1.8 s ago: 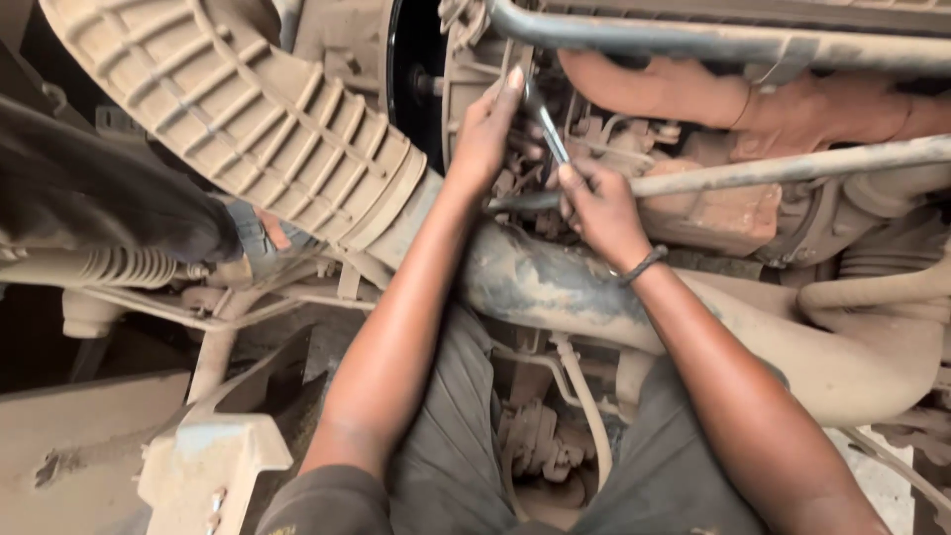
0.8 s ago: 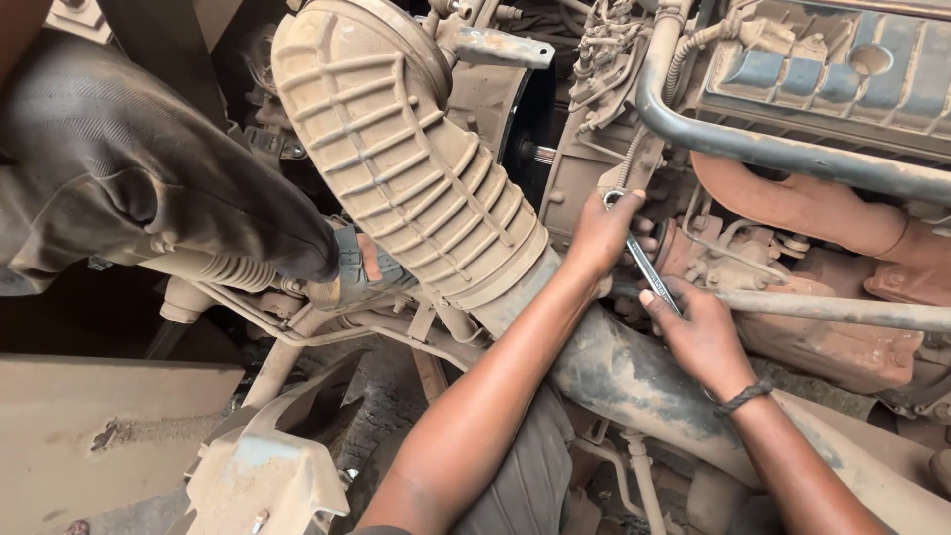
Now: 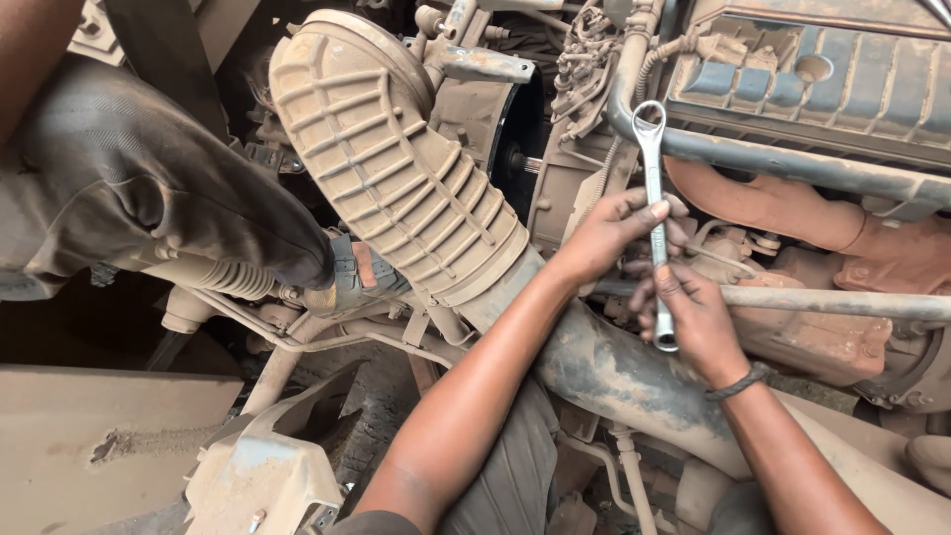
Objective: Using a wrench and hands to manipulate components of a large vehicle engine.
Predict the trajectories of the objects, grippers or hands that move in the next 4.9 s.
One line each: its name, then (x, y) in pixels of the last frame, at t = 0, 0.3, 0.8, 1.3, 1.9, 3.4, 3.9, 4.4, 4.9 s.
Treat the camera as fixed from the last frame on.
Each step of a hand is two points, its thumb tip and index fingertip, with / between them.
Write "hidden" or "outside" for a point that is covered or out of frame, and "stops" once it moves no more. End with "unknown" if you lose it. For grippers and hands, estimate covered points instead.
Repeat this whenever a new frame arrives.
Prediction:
silver double-ended ring wrench: (657, 226) (622, 201) (625, 199) (651, 201) (654, 209) (631, 231) (638, 232) (645, 233) (629, 216)
left hand: (659, 206)/(680, 212) (627, 180)/(640, 178) (642, 196)/(641, 186) (660, 206)/(668, 194) (669, 216)/(672, 211) (660, 233)/(642, 232) unknown
right hand: (659, 269)/(632, 270) (636, 287)/(661, 275) (630, 286)/(638, 282) (650, 273)/(632, 298) (632, 276)/(620, 301) (615, 300)/(616, 318) (596, 323)/(603, 341) (617, 274)/(618, 293) (610, 285)/(608, 302)

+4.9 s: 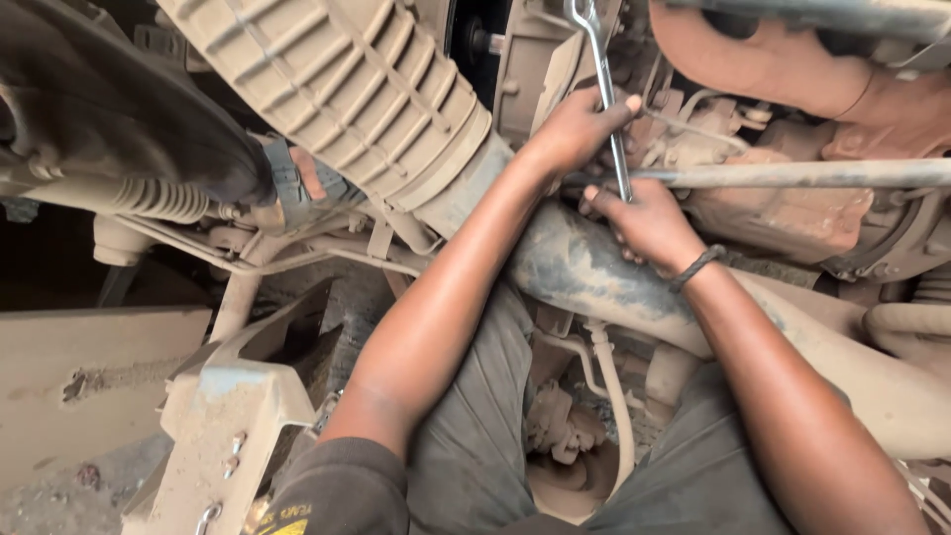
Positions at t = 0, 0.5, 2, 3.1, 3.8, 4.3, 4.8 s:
silver double-ended ring wrench: (609, 107) (602, 123) (594, 132) (645, 128) (708, 94) (703, 78) (669, 103)
left hand: (639, 98)/(630, 117) (630, 114)/(624, 130) (619, 121)/(612, 143) (607, 94)/(632, 116) (636, 52)/(632, 39) (629, 35)/(611, 24) (611, 42)/(611, 16)
right hand: (590, 191)/(589, 211) (587, 203)/(587, 227) (579, 210)/(579, 231) (708, 138)/(720, 131) (738, 123)/(752, 115) (755, 117)/(766, 112) (694, 138)/(742, 144)

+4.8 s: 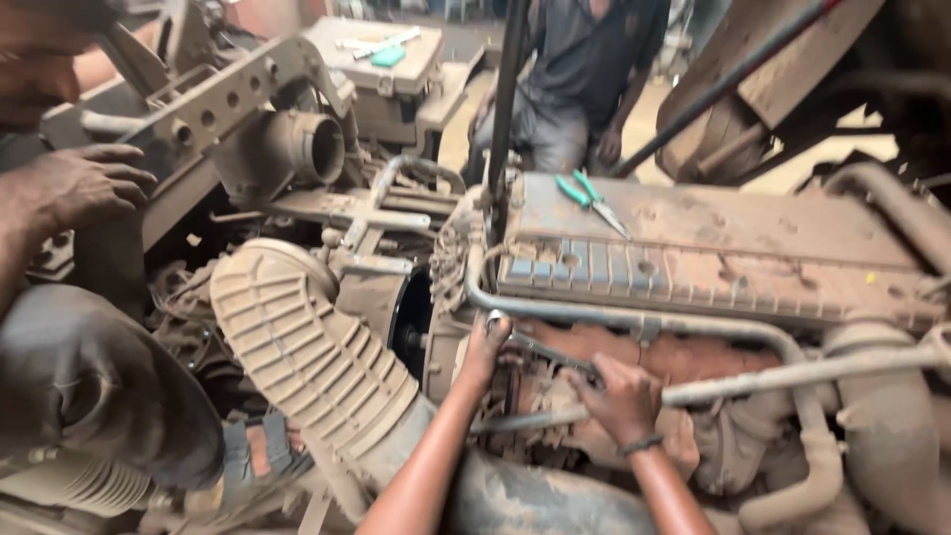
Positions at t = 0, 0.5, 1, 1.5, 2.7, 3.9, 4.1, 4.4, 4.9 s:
silver double-ended ring wrench: (547, 352) (546, 356) (552, 366) (558, 369) (553, 359) (532, 355) (531, 354) (531, 360) (522, 360)
left hand: (507, 319)/(505, 306) (508, 311)/(517, 330) (543, 338)/(545, 331) (587, 363)/(586, 362) (584, 357)/(593, 364) (571, 358)/(577, 367) (572, 359)/(577, 368) (571, 359)/(579, 370) (570, 363)/(568, 377)
right hand: (565, 371)/(594, 374) (564, 375)/(581, 379) (558, 384)/(573, 376) (567, 387)/(574, 391) (557, 387)/(567, 394) (543, 392)/(547, 391) (543, 391)/(547, 390) (543, 393)/(546, 393) (544, 403)/(545, 401)

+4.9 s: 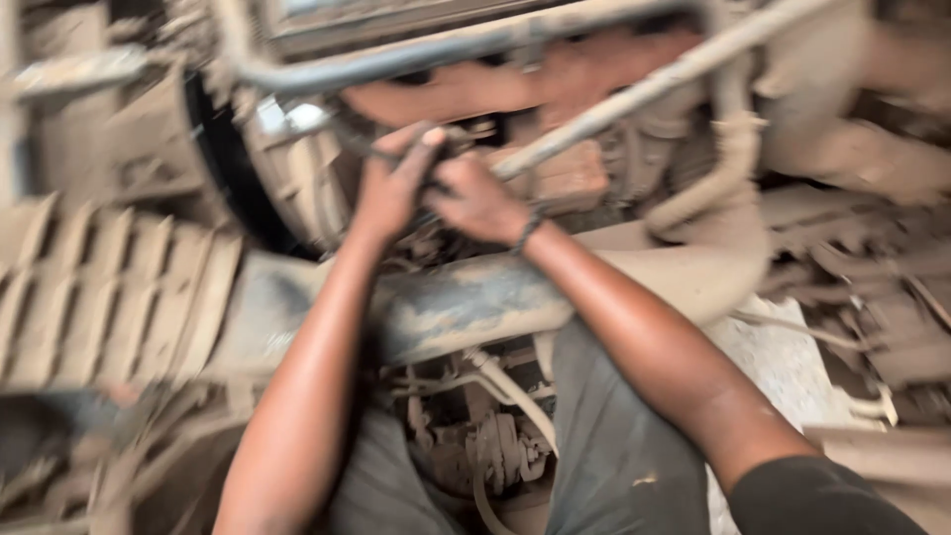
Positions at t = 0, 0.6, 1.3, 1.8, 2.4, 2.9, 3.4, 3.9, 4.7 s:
silver double-ended ring wrench: (371, 153) (351, 151) (389, 156) (431, 121) (397, 149) (407, 150) (433, 122) (427, 112) (424, 136)
left hand: (433, 134)/(438, 152) (426, 136)/(439, 140) (432, 142)/(445, 145) (445, 131)/(451, 113) (439, 138)/(456, 142) (450, 138)/(458, 148) (468, 112)/(478, 102) (472, 110)/(490, 112) (468, 124)/(482, 134)
right hand: (423, 195)/(424, 189) (411, 204)/(410, 185) (427, 197)/(430, 190) (444, 178)/(441, 176) (429, 187)/(440, 185) (434, 190)/(453, 194) (457, 174)/(471, 178) (444, 161)/(472, 176) (447, 180)/(459, 177)

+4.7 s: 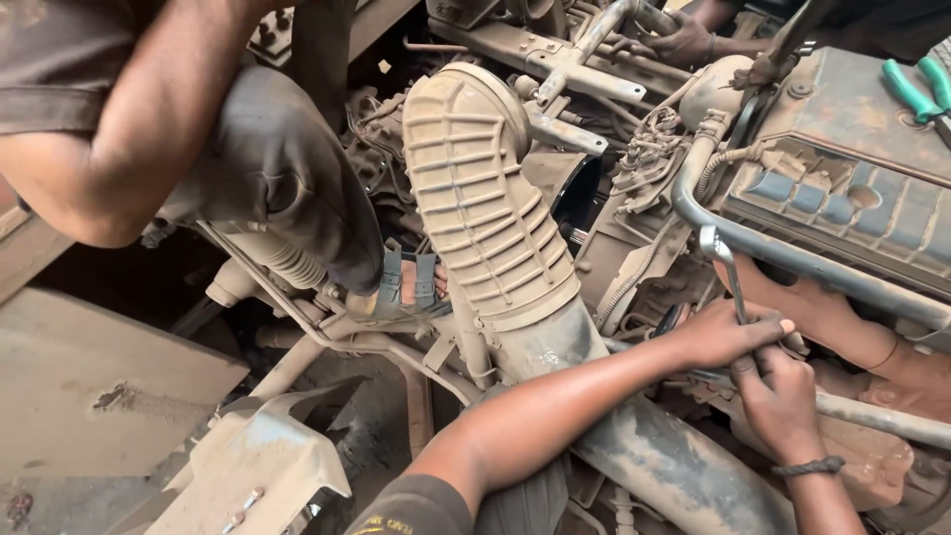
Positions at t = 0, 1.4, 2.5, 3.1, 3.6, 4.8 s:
right hand: (734, 350)/(741, 356) (725, 344)/(732, 364) (743, 364)/(750, 354) (731, 352)/(740, 347) (721, 335)/(731, 354) (720, 329)/(728, 353)

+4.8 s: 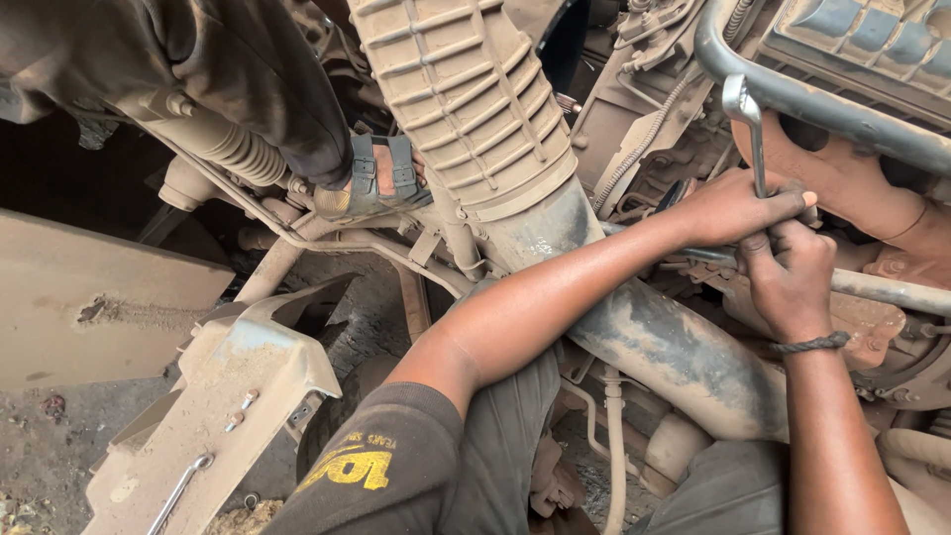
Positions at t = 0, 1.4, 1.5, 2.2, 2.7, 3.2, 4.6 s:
left hand: (813, 201)/(806, 219) (812, 208)/(811, 217) (812, 210)/(812, 223) (810, 210)/(806, 230) (818, 210)/(793, 238) (814, 211)/(793, 234) (825, 203)/(808, 227)
right hand: (740, 220)/(746, 246) (755, 236)/(756, 252) (754, 241)/(749, 253) (748, 242)/(745, 257) (755, 242)/(760, 253) (753, 245)/(760, 243) (766, 241)/(765, 257)

